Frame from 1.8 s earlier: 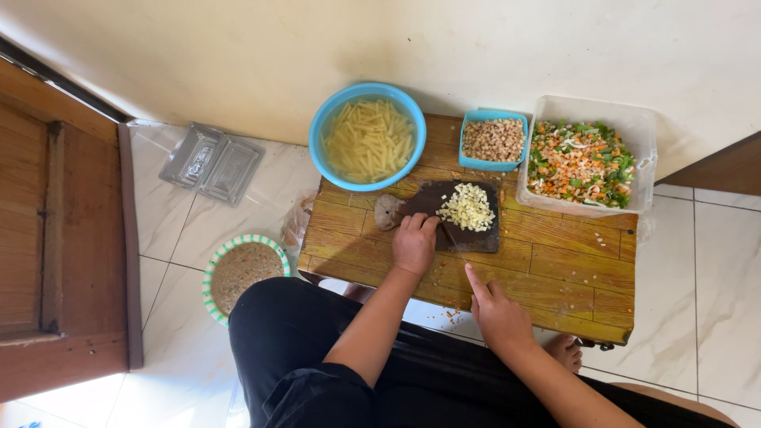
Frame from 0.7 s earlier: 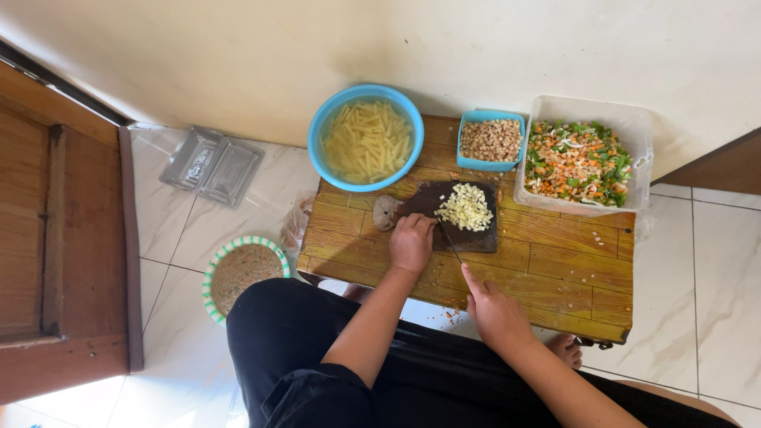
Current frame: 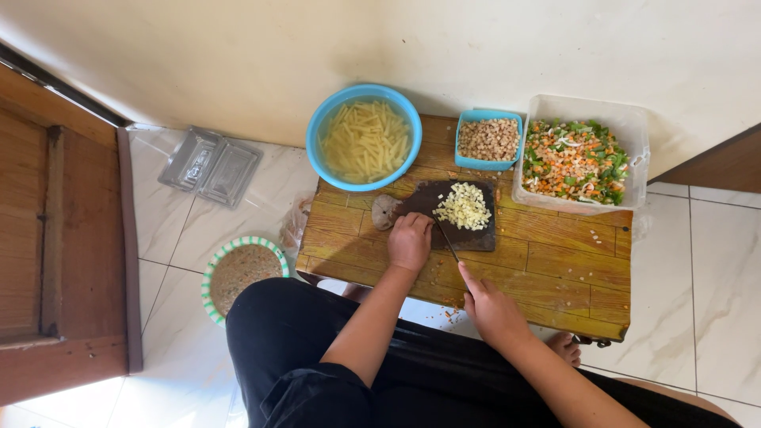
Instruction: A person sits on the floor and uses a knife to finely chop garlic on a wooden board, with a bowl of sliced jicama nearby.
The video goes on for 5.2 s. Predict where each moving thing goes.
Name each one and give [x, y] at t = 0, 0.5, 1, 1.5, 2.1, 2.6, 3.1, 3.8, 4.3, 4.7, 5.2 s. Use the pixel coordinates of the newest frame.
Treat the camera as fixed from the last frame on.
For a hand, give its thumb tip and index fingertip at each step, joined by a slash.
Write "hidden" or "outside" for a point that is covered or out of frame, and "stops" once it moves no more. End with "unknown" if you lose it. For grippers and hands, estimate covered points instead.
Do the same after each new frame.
black-handled kitchen knife: [458, 259] [460, 263] [457, 262] [459, 265] [457, 264] [454, 264] [454, 265] [453, 266] [452, 267] [453, 265] [476, 250]
left hand: [427, 227]/[429, 223] [426, 226]/[427, 224] [425, 228]/[425, 225] [425, 227]/[425, 227] [423, 230]/[424, 228] [423, 229]/[423, 228] [421, 229]/[422, 227] [420, 230]/[419, 230] [419, 230]/[419, 229] [419, 230]/[418, 231] [405, 217]/[410, 192]
right hand: [470, 300]/[464, 263] [470, 304]/[467, 266] [469, 300]/[463, 265] [469, 307]/[466, 269] [466, 303]/[464, 266] [466, 303]/[462, 266] [466, 304]/[460, 269] [466, 305]/[461, 270] [465, 306]/[459, 271] [467, 302]/[460, 269] [491, 289]/[479, 254]

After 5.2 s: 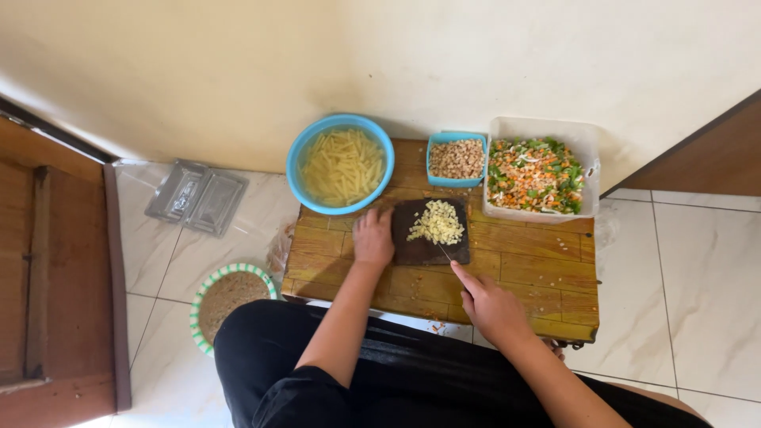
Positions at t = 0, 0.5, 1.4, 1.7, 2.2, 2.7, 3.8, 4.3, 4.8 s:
black-handled kitchen knife: [451, 259] [473, 234] [456, 235] [464, 224] [471, 215] [471, 216] [432, 226] [464, 212] [447, 221]
dark wooden cutting board: [422, 232] [422, 254] [431, 183] [422, 185] [420, 183] [421, 184] [422, 184] [421, 187] [425, 192]
pile of pale yellow diced pieces: [438, 224] [438, 244] [441, 166] [432, 166] [435, 162] [437, 164] [432, 163] [443, 167] [451, 172]
left hand: [386, 232]/[390, 209] [384, 278]/[377, 244] [410, 232]/[387, 210] [414, 229]/[387, 214] [415, 225]/[385, 213] [414, 226]/[385, 213] [413, 229]/[384, 214] [411, 232]/[383, 215] [415, 236]/[385, 217]
right hand: [467, 295]/[454, 263] [482, 271]/[478, 235] [471, 262]/[467, 237] [480, 254]/[478, 233] [482, 244]/[483, 222] [482, 246]/[483, 223] [448, 254]/[441, 229] [467, 243]/[470, 221] [454, 244]/[452, 222]

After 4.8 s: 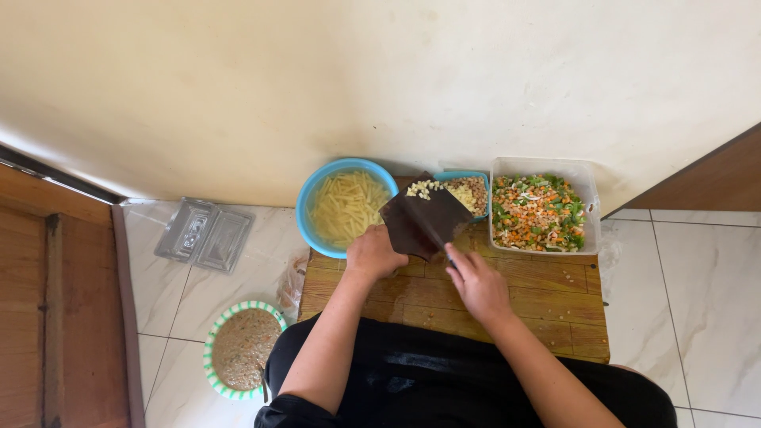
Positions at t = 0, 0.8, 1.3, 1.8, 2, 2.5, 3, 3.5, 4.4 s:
black-handled kitchen knife: [442, 243] [470, 230] [469, 231] [468, 236] [467, 235] [456, 255] [449, 266] stops
dark wooden cutting board: [420, 219] [405, 223] [406, 261] [424, 277] [425, 276] [399, 290] [391, 275] stops
left hand: [412, 259]/[382, 242] [400, 265]/[369, 247] [379, 297]/[363, 275] [395, 304]/[392, 272] [399, 302]/[394, 265] [390, 285]/[383, 272] [340, 240]/[337, 235] [357, 228]/[353, 224] [348, 197]/[349, 197]
right hand: [451, 265]/[447, 243] [467, 255]/[475, 234] [470, 267]/[474, 239] [473, 268]/[475, 242] [472, 266]/[475, 237] [462, 287]/[462, 255] [457, 293]/[456, 264] stops

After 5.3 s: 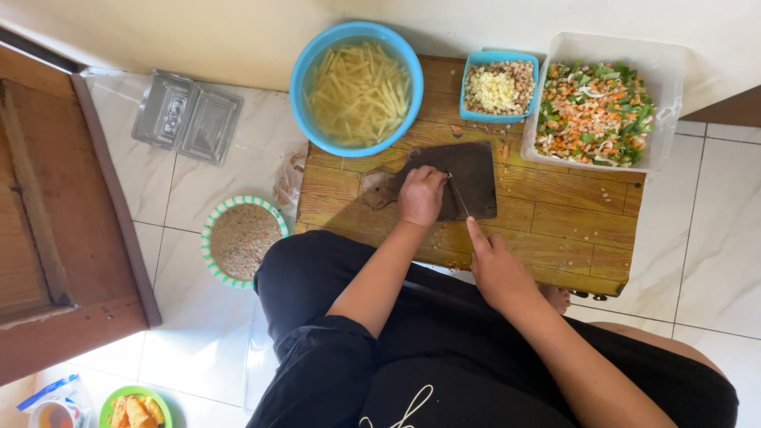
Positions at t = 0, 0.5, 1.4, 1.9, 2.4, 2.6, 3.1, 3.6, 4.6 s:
right hand: [478, 258]/[473, 219] [480, 265]/[477, 228] [475, 258]/[472, 220] [474, 262]/[468, 225] [467, 255]/[462, 218] [471, 262]/[466, 223] [464, 255]/[459, 217] stops

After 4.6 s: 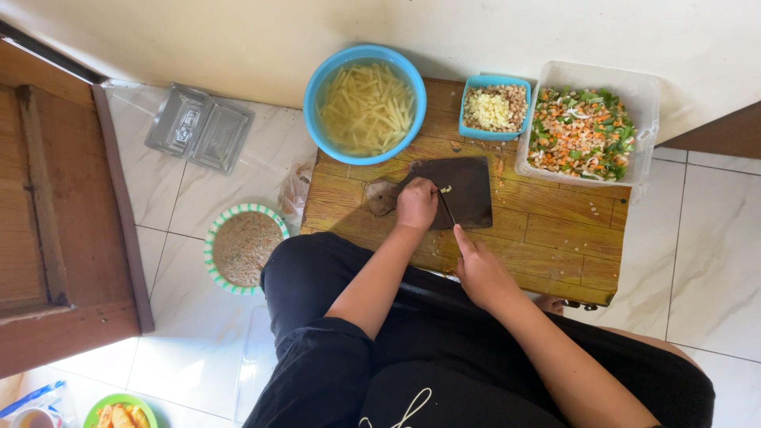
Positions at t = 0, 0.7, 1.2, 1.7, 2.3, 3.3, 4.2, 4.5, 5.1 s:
left hand: [434, 196]/[433, 194] [433, 195]/[430, 194] [433, 194]/[429, 195] [431, 195]/[428, 195] [430, 195]/[427, 196] [428, 196]/[426, 196] [427, 195]/[425, 195] [426, 194]/[424, 195] [438, 189]/[448, 177]

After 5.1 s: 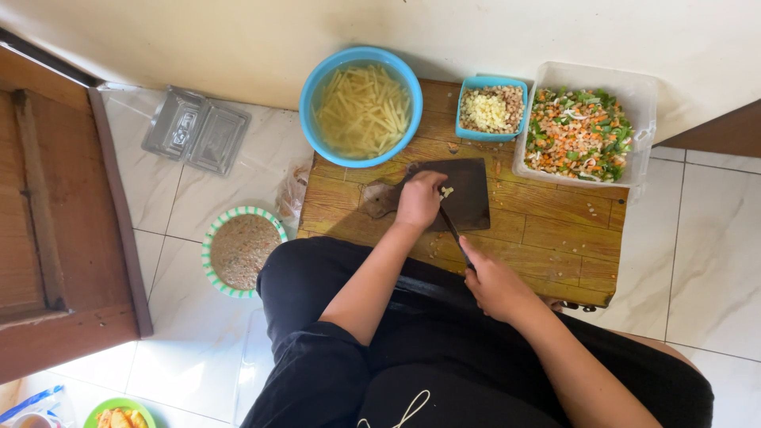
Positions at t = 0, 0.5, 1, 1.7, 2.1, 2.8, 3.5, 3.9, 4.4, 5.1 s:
black-handled kitchen knife: [457, 237] [456, 234] [459, 234] [469, 225] [472, 222] [462, 225] [460, 226] [460, 230] [456, 227] [454, 225]
pale yellow jicama strip: hidden hidden [371, 124] [365, 120] [416, 138] [440, 190] stops
left hand: [436, 191]/[446, 179] [380, 146]/[379, 138] [376, 131]/[372, 124] [374, 128]/[369, 118] [419, 149]/[417, 137] [435, 195]/[436, 190] [434, 194]/[434, 193] stops
right hand: [471, 273]/[462, 241] [469, 270]/[462, 238] [472, 270]/[464, 236] [480, 262]/[474, 229] [480, 259]/[475, 226] [471, 263]/[466, 229] [467, 267]/[463, 231] [469, 271]/[465, 236] [464, 266]/[460, 231] [463, 264]/[458, 230]

